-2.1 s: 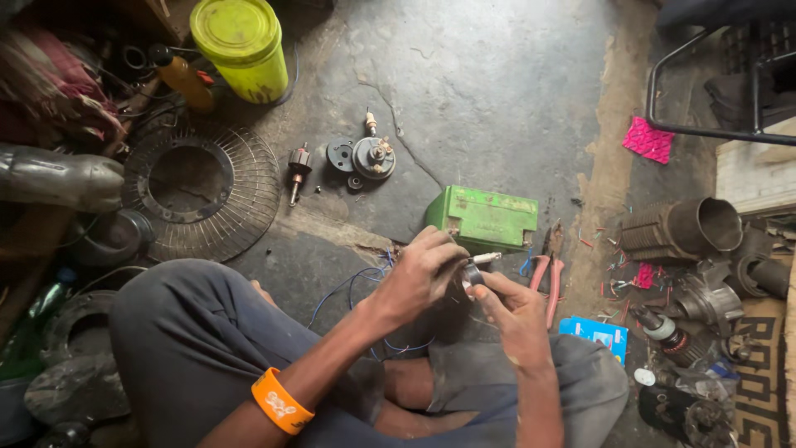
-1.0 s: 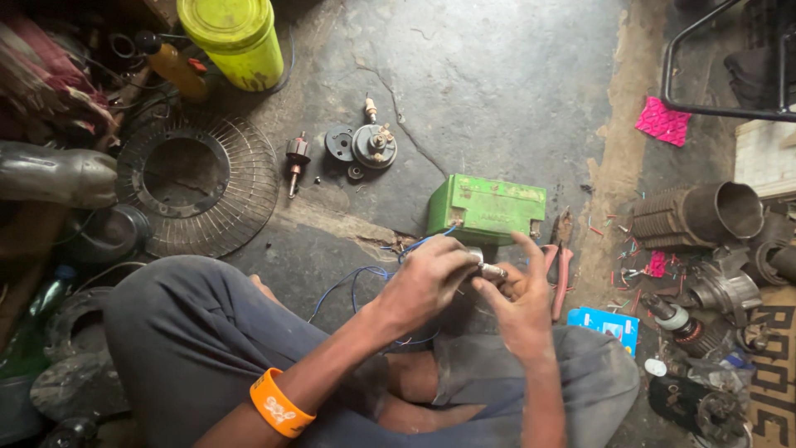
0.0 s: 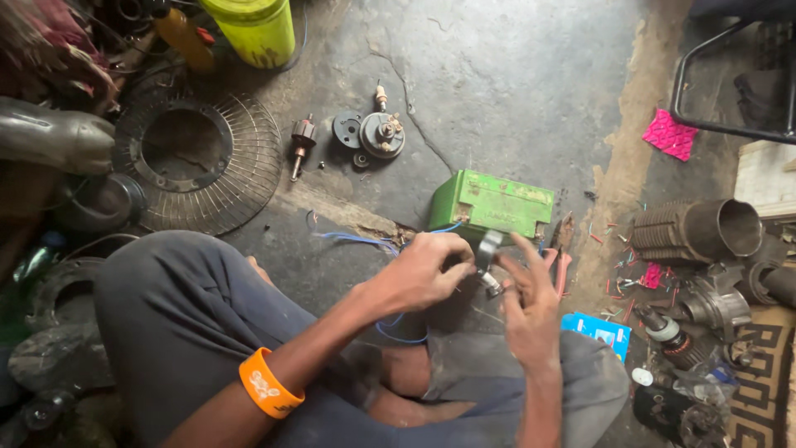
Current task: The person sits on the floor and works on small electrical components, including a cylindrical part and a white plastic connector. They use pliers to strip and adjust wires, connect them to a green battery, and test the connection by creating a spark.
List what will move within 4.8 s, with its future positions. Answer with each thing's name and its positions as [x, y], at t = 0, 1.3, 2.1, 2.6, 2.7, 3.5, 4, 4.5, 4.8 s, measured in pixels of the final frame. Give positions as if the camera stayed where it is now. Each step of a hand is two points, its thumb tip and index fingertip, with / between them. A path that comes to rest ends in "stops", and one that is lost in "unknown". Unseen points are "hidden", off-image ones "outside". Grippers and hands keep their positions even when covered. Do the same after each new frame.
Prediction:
roll of black electrical tape: [489, 250] [470, 265] [475, 267] [487, 270] [488, 273] [477, 276] [474, 292] [466, 292] [464, 302]
small test bulb with blue wire leads: [490, 283] [477, 247] [480, 251] [488, 252] [488, 253] [475, 255] [460, 269] [451, 271] [448, 275]
left hand: [472, 270]/[469, 262] [469, 250]/[465, 246] [460, 257]/[459, 256] [474, 265]/[464, 263] [472, 264]/[461, 258] [472, 267]/[477, 254] [460, 285]/[461, 275] [447, 288]/[454, 276] [445, 289]/[451, 278]
right hand: [504, 280]/[516, 239] [471, 275]/[470, 263] [479, 279]/[475, 267] [493, 284]/[486, 273] [494, 285]/[488, 275] [481, 299]/[480, 283] [473, 319]/[468, 302] [468, 320]/[465, 302] [463, 330]/[460, 317]

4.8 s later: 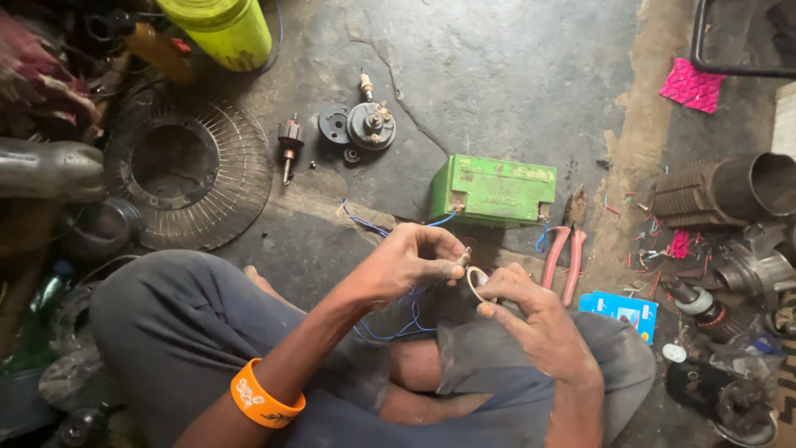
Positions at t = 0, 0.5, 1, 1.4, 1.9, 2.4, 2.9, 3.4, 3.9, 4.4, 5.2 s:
roll of black electrical tape: [480, 285] [483, 289] [487, 297] [483, 296] [461, 295] [450, 300] [481, 293] [453, 285] stops
small test bulb with blue wire leads: [463, 259] [458, 262] [462, 265] [463, 261] [450, 260] [441, 251] [449, 234] [450, 239] [466, 253] [472, 259] [447, 235]
left hand: [460, 274]/[465, 262] [459, 281]/[461, 267] [457, 273]/[470, 268] [461, 273]/[466, 266] [454, 268]/[453, 265] [449, 259]/[441, 258] [442, 243]/[450, 243] [442, 246]/[458, 234] [454, 268]/[454, 249] [457, 270]/[466, 259] [432, 224]/[449, 222]
right hand: [480, 313]/[477, 300] [470, 310]/[486, 262] [466, 324]/[473, 272] [461, 322]/[469, 272] [440, 310]/[449, 279] [429, 313]/[446, 290] [458, 309]/[484, 280] [466, 279]/[467, 263] [468, 278]/[464, 265] [479, 279]/[470, 267] [400, 338]/[390, 346]

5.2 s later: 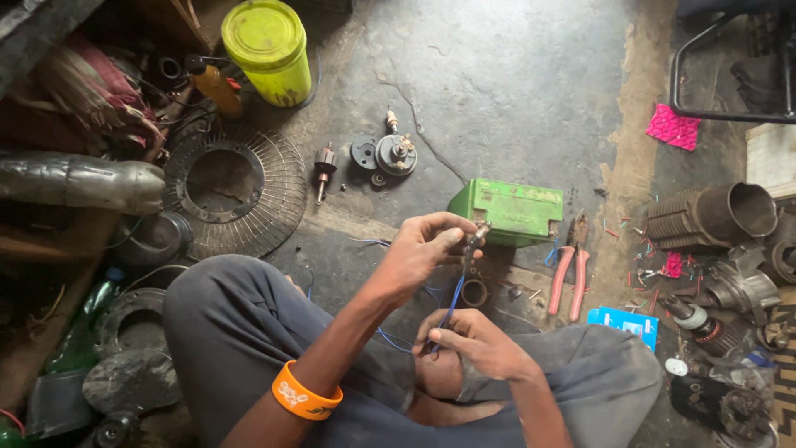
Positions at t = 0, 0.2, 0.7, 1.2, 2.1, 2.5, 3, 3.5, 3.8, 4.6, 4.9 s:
small test bulb with blue wire leads: [473, 244] [475, 242] [503, 313] [498, 318] [494, 293] [490, 297] [528, 293] [558, 252] stops
left hand: [461, 233]/[475, 232] [466, 242]/[475, 238] [454, 317]/[457, 311] [413, 291]/[405, 301] [421, 255]/[424, 252] [405, 252]/[401, 244] [443, 218]/[442, 216] [455, 215]/[448, 221] [462, 218]/[451, 222] stops
right hand: [431, 335]/[421, 343] [437, 338]/[426, 346] [604, 296]/[597, 286] [587, 279]/[568, 271] [493, 302]/[503, 284] [495, 306]/[497, 295] [580, 272]/[575, 261] [604, 242]/[606, 232] [580, 241]/[583, 236] [562, 250]/[567, 245] [566, 248]/[569, 244]

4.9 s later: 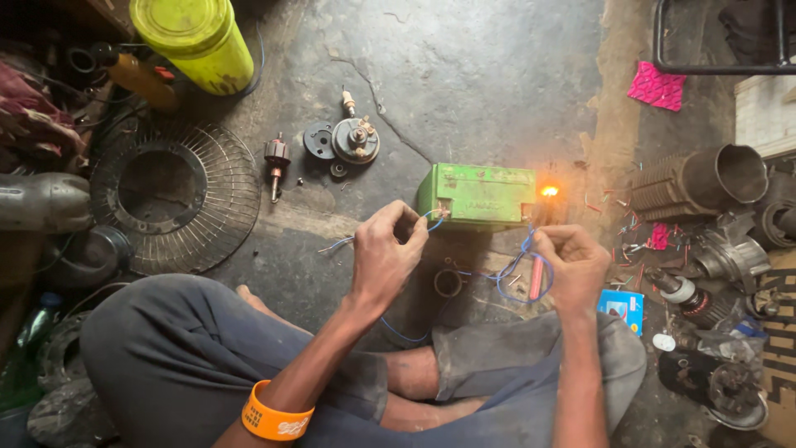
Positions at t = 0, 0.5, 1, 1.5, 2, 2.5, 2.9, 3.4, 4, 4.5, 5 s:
small test bulb with blue wire leads: [530, 238] [530, 239] [531, 236] [530, 237] [571, 274] [537, 328] [459, 279] [446, 264] [412, 253] [422, 295] [452, 282]
left hand: [423, 220]/[412, 225] [423, 219]/[412, 226] [424, 221]/[413, 227] [394, 197]/[389, 189] [373, 201]/[381, 190] [314, 176]/[323, 160] [393, 217]/[399, 202] [427, 257]/[431, 238] [385, 230]/[383, 214] [368, 219]/[364, 185] [444, 293]/[442, 282]
right hand: [540, 235]/[543, 230] [536, 236]/[539, 230] [540, 232]/[544, 225] [608, 228]/[603, 220] outside/[784, 298] outside [526, 292]/[525, 274] [465, 274]/[463, 263] [509, 311]/[513, 296] [450, 303]/[447, 292] [466, 286]/[463, 276]

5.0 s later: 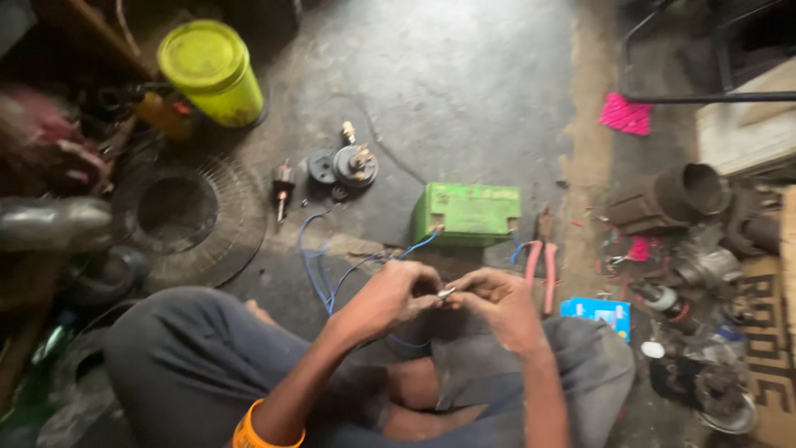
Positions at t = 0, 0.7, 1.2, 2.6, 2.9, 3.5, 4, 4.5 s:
right hand: [458, 297]/[455, 288] [459, 300]/[455, 285] [465, 291]/[458, 287] [460, 306]/[456, 288] [463, 295]/[459, 284] [472, 285]/[467, 282] [477, 280]/[472, 281] [475, 279]/[470, 279]

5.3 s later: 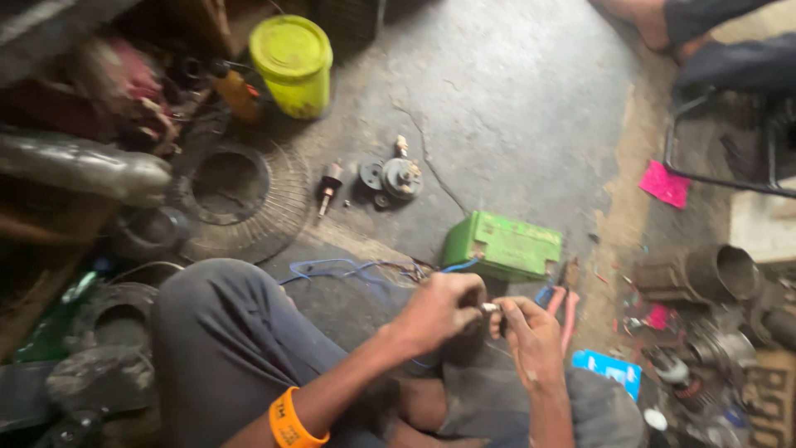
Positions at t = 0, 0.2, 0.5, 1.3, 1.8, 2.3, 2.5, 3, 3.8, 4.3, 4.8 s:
small test bulb with blue wire leads: [488, 307] [487, 306] [488, 309] [558, 305] [560, 309] [551, 308] [548, 311] [510, 313] [417, 326] [307, 272] [346, 241]
left hand: [475, 312]/[474, 303] [477, 309]/[480, 302] [481, 312]/[481, 302] [468, 309]/[469, 299] [434, 297]/[433, 288] [396, 279]/[400, 275] [387, 281]/[392, 279] [441, 289]/[445, 280] [438, 257]/[440, 239] [271, 154]/[275, 134] [335, 229]/[337, 228]
right hand: [507, 305]/[496, 305] [515, 305]/[501, 304] [506, 311]/[494, 306] [616, 317]/[613, 309] [652, 331]/[648, 328] [635, 324]/[628, 319] [622, 317]/[615, 318] [561, 299]/[554, 297] [491, 313]/[485, 297] [459, 325]/[452, 315] [454, 333]/[453, 321]

